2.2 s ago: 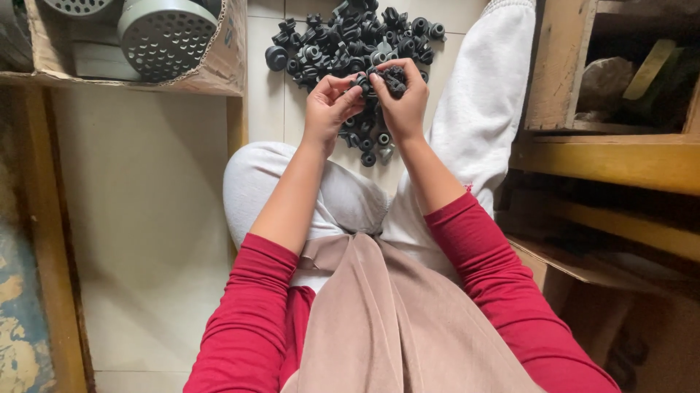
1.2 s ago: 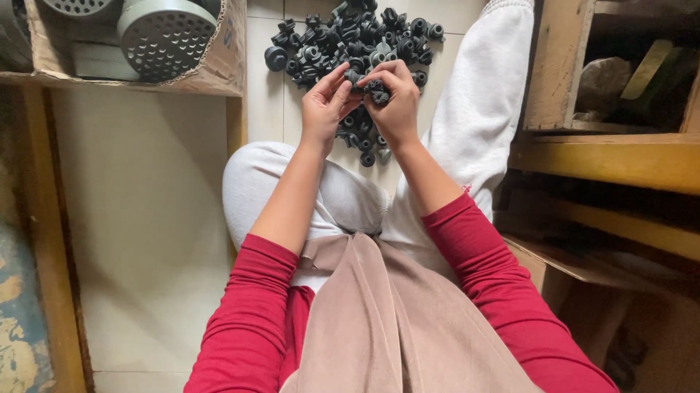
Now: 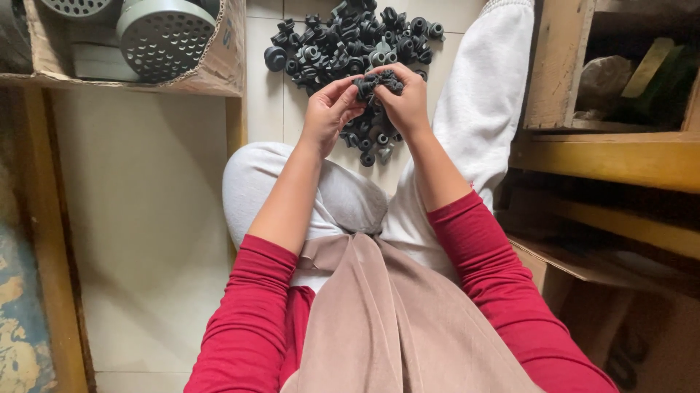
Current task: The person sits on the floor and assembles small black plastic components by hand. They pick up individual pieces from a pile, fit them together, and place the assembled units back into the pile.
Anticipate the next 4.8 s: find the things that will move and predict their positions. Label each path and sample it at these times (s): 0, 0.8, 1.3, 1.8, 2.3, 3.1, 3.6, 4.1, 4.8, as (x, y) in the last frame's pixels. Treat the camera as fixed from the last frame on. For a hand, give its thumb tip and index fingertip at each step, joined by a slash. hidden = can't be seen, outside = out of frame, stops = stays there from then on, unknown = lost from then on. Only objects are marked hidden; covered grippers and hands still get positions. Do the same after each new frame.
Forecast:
dark gray cloth: (388, 83) (376, 95) (382, 88) (379, 89) (376, 94) (391, 98) (396, 82) (403, 99) (393, 131)
small black plastic part: (363, 86) (350, 76) (354, 81) (352, 75) (351, 74) outside hidden hidden hidden
left hand: (355, 89)/(360, 78) (350, 83)/(347, 64) (357, 91)/(348, 70) (344, 80)/(346, 63) (347, 81)/(344, 64) outside (330, 17)/outside (322, 134)/(324, 121) (348, 125)/(345, 101)
right hand: (375, 85)/(369, 77) (362, 100)/(359, 95) (365, 87)/(363, 83) (361, 88)/(360, 82) (359, 95)/(356, 88) (396, 63)/(395, 55) (416, 48)/(404, 47) (427, 60)/(400, 65) (395, 87)/(380, 94)

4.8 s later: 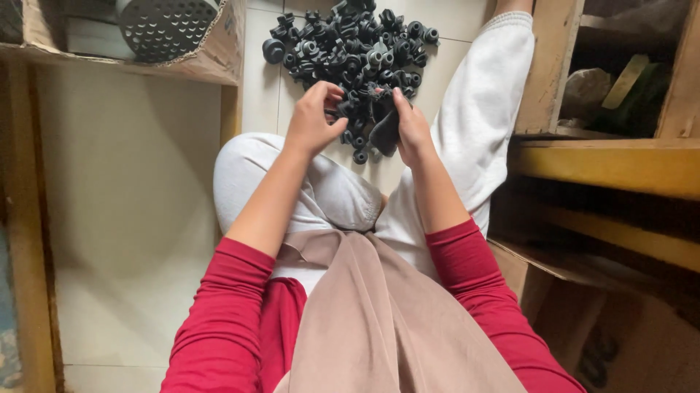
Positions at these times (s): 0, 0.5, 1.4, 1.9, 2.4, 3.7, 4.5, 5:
dark gray cloth: (386, 128) (383, 126) (382, 118) (398, 129) (388, 135) (386, 107) (390, 127) (394, 97)
small black plastic part: (342, 109) (365, 107) (369, 98) (381, 107) (380, 114) (376, 98) (372, 97) (367, 91)
left hand: (343, 119)/(341, 95) (368, 115)/(371, 99) (370, 105)/(365, 92) (378, 114)/(376, 103) (377, 120)/(379, 118) (369, 111)/(370, 95) (371, 104)/(365, 91) (361, 97)/(361, 79)
right hand: (390, 83)/(375, 91) (390, 83)/(362, 85) (377, 103)/(375, 95) (401, 98)/(396, 102) (391, 104)/(391, 106) (385, 100)/(386, 95) (386, 101)/(381, 99) (400, 90)/(391, 84)

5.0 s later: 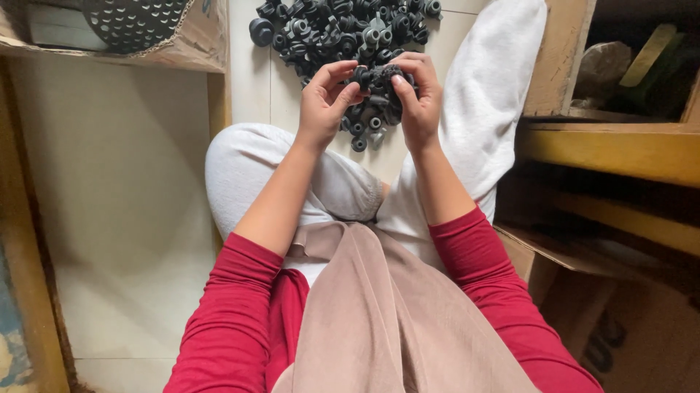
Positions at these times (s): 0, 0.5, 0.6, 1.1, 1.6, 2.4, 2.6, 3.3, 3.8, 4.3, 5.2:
dark gray cloth: (392, 85) (391, 85) (392, 86) (379, 91) (385, 85) (395, 75) (387, 76) (393, 81) (392, 82) (396, 82) (389, 87)
small black plastic part: (362, 79) (366, 79) (364, 78) (359, 78) (360, 76) (367, 83) (365, 81) (372, 90) (376, 96) (352, 74) (362, 84)
left hand: (357, 85)/(356, 65) (359, 89)/(359, 64) (355, 86)/(357, 63) (348, 79)/(351, 71) (354, 87)/(350, 70) (362, 92)/(359, 81) (359, 90)/(357, 79) (371, 102)/(366, 91) (370, 101)/(373, 89) (341, 76)/(351, 70) (354, 83)/(354, 88)
right hand: (398, 77)/(388, 71) (385, 77)/(383, 74) (381, 80)/(375, 72) (367, 87)/(375, 76) (370, 80)/(378, 81) (390, 70)/(396, 67) (380, 77)/(383, 68) (385, 75)/(390, 76) (387, 70)/(393, 75) (408, 73)/(403, 67) (377, 86)/(373, 81)

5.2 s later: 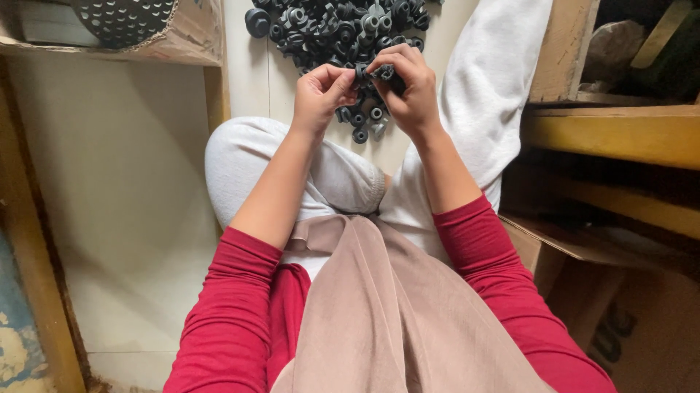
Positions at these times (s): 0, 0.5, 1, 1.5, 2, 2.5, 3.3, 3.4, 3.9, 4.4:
dark gray cloth: (388, 76) (383, 86) (394, 78) (378, 89) (377, 93) (386, 77) (397, 67) (400, 65) (394, 74) (399, 80)
left hand: (352, 73)/(353, 78) (350, 75)/(351, 78) (350, 74)/(356, 73) (349, 77)/(353, 80) (352, 79)/(356, 87) (351, 76)/(351, 84) (348, 77)/(354, 66) (351, 79)/(357, 67) (350, 77)/(353, 66) (353, 77)/(350, 61)
right hand: (376, 76)/(371, 70) (378, 87)/(365, 83) (382, 78)/(375, 72) (367, 98)/(357, 89) (371, 82)/(360, 89) (373, 81)/(364, 69) (388, 71)/(383, 61) (394, 70)/(389, 60) (384, 80)/(380, 69) (384, 77)/(380, 70)

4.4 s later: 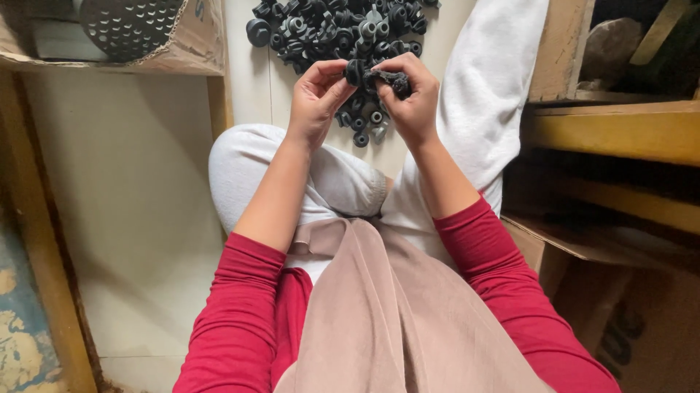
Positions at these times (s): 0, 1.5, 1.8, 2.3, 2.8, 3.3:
small black plastic part: (355, 72) (356, 74) (364, 80) (370, 82) (373, 84) (373, 90)
left hand: (350, 81)/(347, 66) (351, 83)/(348, 67) (355, 86)/(356, 73) (360, 90)/(366, 79) (361, 90)/(369, 82) (364, 94)/(370, 85)
right hand: (380, 80)/(376, 74) (378, 83)/(387, 80) (375, 92)/(377, 83) (385, 81)/(384, 78) (384, 74)/(388, 75) (397, 65)/(401, 65)

